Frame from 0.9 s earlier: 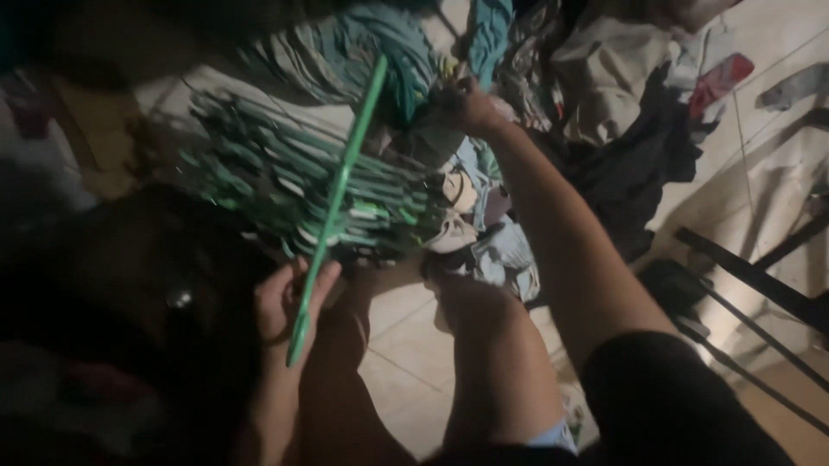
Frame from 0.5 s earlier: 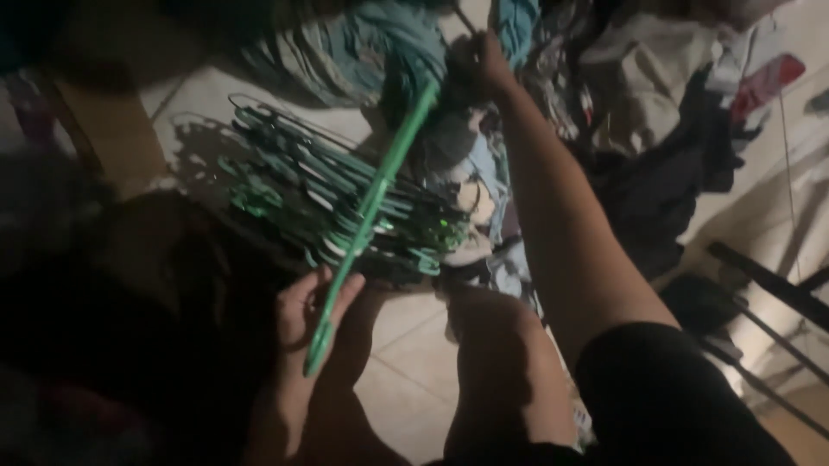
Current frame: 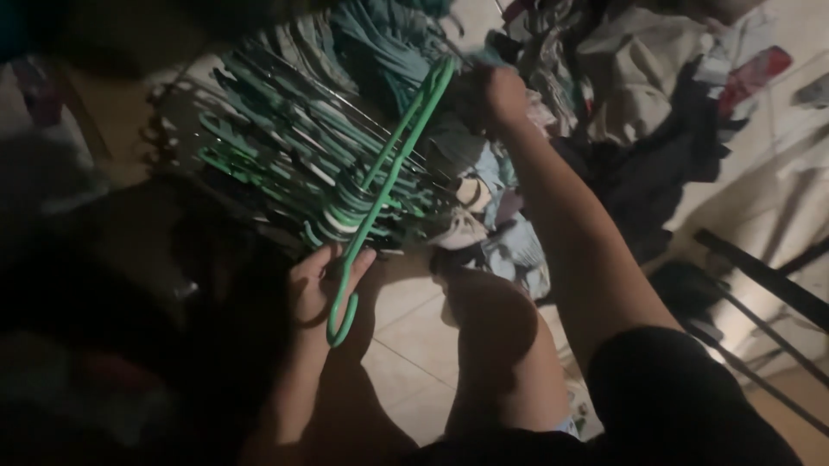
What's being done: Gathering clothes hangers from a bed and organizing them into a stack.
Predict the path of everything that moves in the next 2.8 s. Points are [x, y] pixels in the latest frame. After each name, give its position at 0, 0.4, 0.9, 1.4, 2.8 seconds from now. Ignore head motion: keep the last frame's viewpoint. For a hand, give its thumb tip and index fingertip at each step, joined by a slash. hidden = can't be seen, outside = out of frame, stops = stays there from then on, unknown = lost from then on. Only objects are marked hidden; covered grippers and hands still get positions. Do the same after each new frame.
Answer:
bunch of green and dark hangers: [330, 162] [292, 287] outside outside outside
black hanger: [512, 28] [599, 71] outside hidden outside
left hand: [370, 253]/[361, 259] [325, 371]/[312, 392] outside outside outside
right hand: [469, 76]/[477, 77] [602, 169]/[590, 163] outside unknown

